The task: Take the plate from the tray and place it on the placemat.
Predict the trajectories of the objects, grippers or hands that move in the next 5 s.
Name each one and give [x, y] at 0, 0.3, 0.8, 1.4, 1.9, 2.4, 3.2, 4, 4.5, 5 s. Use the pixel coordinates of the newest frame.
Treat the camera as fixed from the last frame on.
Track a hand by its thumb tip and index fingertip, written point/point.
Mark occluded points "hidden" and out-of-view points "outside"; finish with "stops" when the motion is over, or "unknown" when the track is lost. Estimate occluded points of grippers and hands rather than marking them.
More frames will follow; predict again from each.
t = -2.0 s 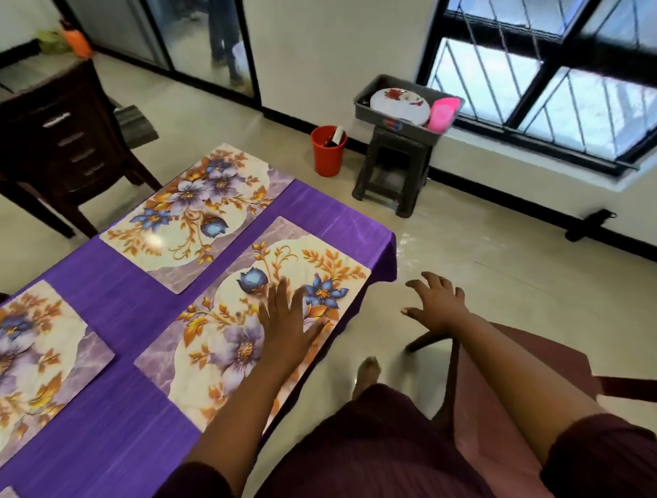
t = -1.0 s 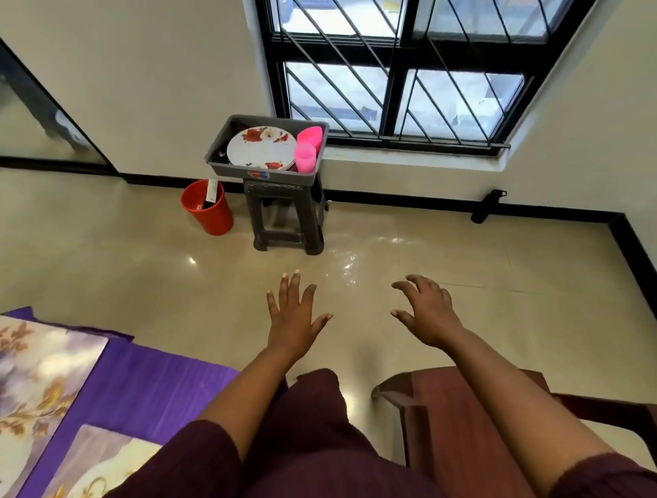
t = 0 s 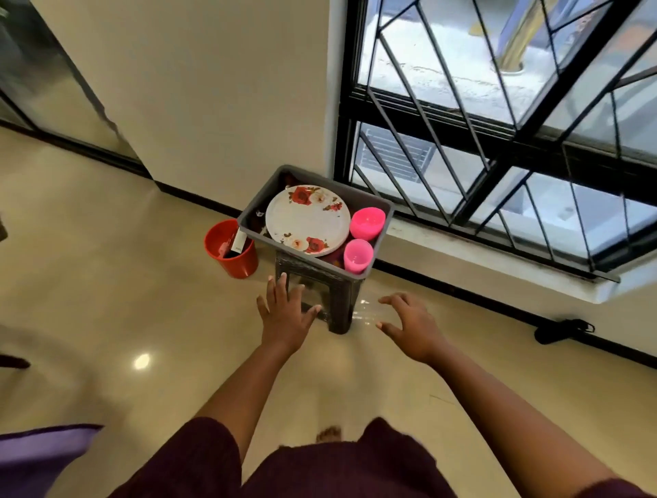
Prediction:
white plate with rose pattern: [307, 220] [307, 220] [307, 220] [306, 217] [306, 225] [304, 218] [267, 208] [153, 352] outside outside
left hand: [316, 300]/[301, 282] [301, 277]/[290, 268] [283, 230]/[273, 224] [280, 216]/[266, 209] [273, 228]/[264, 226] [260, 218]/[256, 218] [216, 225]/[210, 237] [85, 467]/[111, 455] outside outside
right hand: [376, 320]/[378, 297] [348, 259]/[348, 251] [323, 206]/[327, 218] [323, 202]/[339, 201] [330, 208]/[347, 211] [333, 202]/[345, 199] [293, 174]/[299, 170] [128, 293]/[130, 284] outside outside

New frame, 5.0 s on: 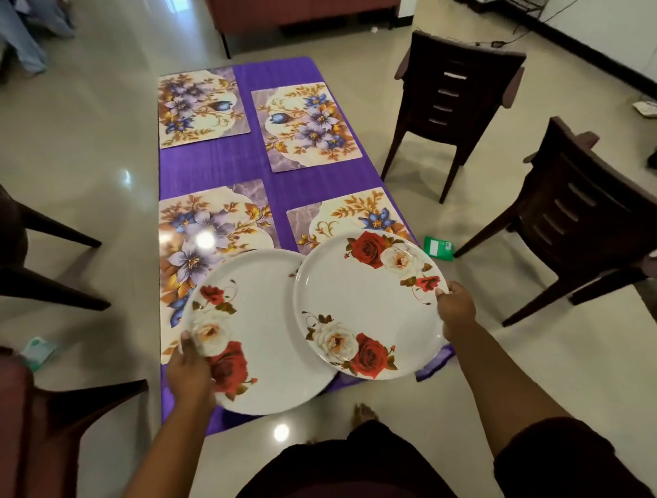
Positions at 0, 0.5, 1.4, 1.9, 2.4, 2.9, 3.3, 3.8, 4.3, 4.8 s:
white plate with rose pattern: [372, 304] [373, 275] stops
white plate with rose pattern: [259, 332] [207, 307] [224, 301] [232, 296] [240, 299] [217, 264] [212, 256] [213, 259] [212, 257] [208, 255]
left hand: [179, 331]/[194, 339] [150, 363]/[166, 366] [165, 351]/[176, 350] [171, 346]/[185, 344] [169, 360]/[173, 363] [171, 307]/[159, 308] [169, 298]/[161, 302] [171, 297]/[160, 299] [173, 295]/[156, 295] [183, 295]/[157, 291]
right hand: [441, 288]/[440, 287] [436, 269]/[435, 269] [428, 276]/[436, 271] [423, 265]/[438, 246] [306, 258]/[304, 264] [285, 250]/[290, 252] [277, 251]/[282, 248] [276, 250]/[283, 244] stops

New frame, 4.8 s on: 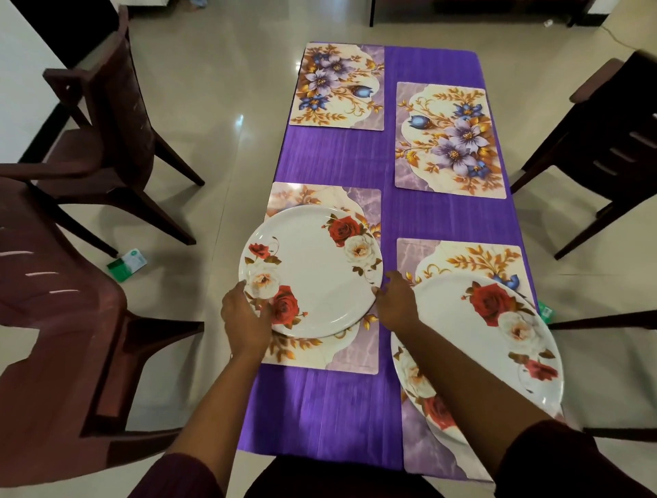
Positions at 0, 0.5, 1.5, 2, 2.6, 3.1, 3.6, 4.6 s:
left hand: [273, 300]/[250, 285] [375, 338]/[365, 316] outside outside outside outside outside outside
right hand: [376, 288]/[384, 277] [470, 349]/[474, 329] outside outside outside outside outside outside

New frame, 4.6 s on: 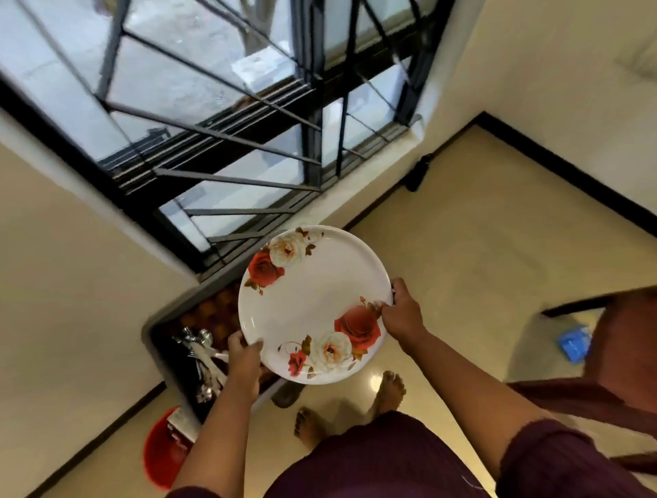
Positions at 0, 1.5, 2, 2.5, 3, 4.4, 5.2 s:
white plate with rose pattern: [315, 304] outside outside outside outside hidden hidden
left hand: [267, 337]/[253, 326] outside outside outside outside unknown
right hand: [385, 303]/[389, 293] outside outside outside outside unknown

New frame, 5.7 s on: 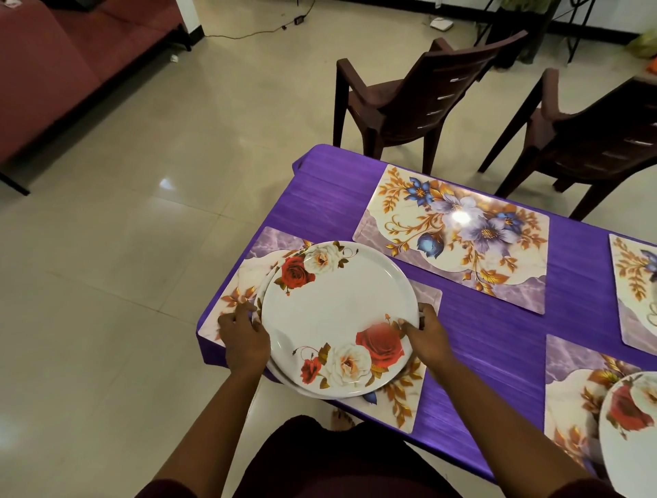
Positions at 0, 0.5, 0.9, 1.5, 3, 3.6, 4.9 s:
white plate with rose pattern: [340, 318] [348, 289] [422, 244] [459, 225] [457, 230] stops
white plate with rose pattern: [287, 379] [287, 379] [287, 379] [287, 379] [287, 379] [340, 326] [329, 274]
left hand: [261, 318]/[248, 310] [278, 269]/[271, 269] [358, 227]/[358, 221] [399, 209]/[397, 200] [282, 268]/[281, 264] [264, 317]/[257, 302] [380, 410]/[391, 369]
right hand: [403, 319]/[412, 305] [417, 305]/[424, 288] [486, 273]/[497, 260] [514, 258]/[525, 250] [426, 292]/[425, 295] [389, 348]/[402, 328] outside/[517, 468]

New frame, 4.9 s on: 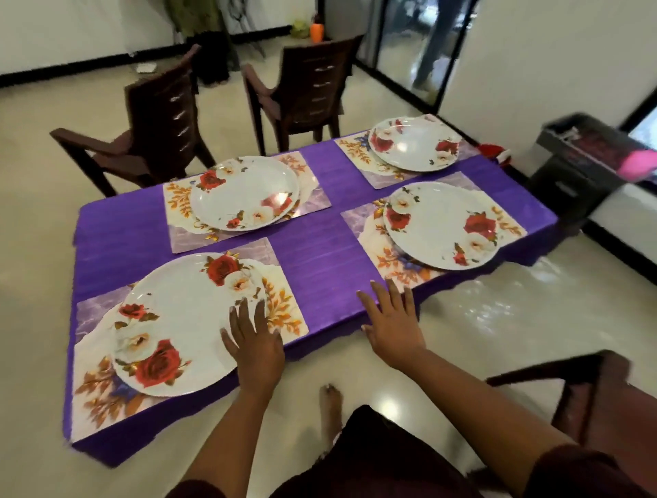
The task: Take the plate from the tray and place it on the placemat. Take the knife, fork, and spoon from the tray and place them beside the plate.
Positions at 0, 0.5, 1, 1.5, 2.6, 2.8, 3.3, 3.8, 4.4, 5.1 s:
silver table knife: hidden hidden hidden hidden hidden hidden [577, 137] [577, 137] [575, 142] [567, 121]
left hand: [282, 337]/[266, 303] [424, 278]/[426, 249] [549, 242]/[559, 217] [601, 209]/[616, 188] [613, 139]/[612, 128] [600, 137]/[598, 126] [577, 112]/[575, 108] [581, 105]/[583, 105] [571, 116]/[575, 116] [568, 120]/[572, 120]
right hand: [365, 320]/[363, 285] [504, 298]/[520, 269] [636, 270]/outside outside outside outside [634, 124]/[632, 124] [590, 125]/[584, 126] [572, 141]/[570, 142] [565, 142]/[570, 148]

